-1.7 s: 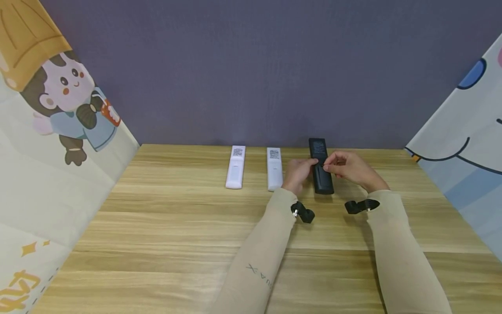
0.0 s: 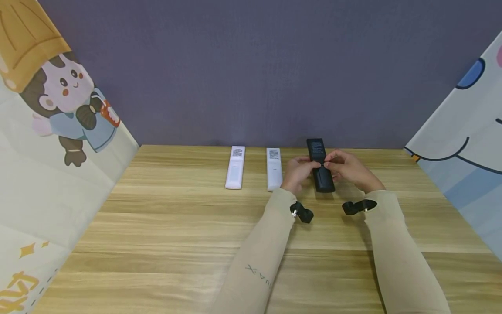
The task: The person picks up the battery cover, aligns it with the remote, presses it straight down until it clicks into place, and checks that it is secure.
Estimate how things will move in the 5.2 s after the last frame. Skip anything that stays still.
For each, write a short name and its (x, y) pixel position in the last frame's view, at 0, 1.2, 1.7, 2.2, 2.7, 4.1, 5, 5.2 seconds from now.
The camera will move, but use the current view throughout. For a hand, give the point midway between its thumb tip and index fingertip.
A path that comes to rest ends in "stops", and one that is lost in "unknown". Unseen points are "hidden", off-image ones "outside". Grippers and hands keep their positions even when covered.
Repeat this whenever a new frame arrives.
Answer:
left hand: (320, 160) (318, 156) (317, 157) (317, 158) (318, 163) (316, 169) stops
right hand: (328, 162) (326, 163) (326, 163) (326, 164) (325, 165) (320, 169) stops

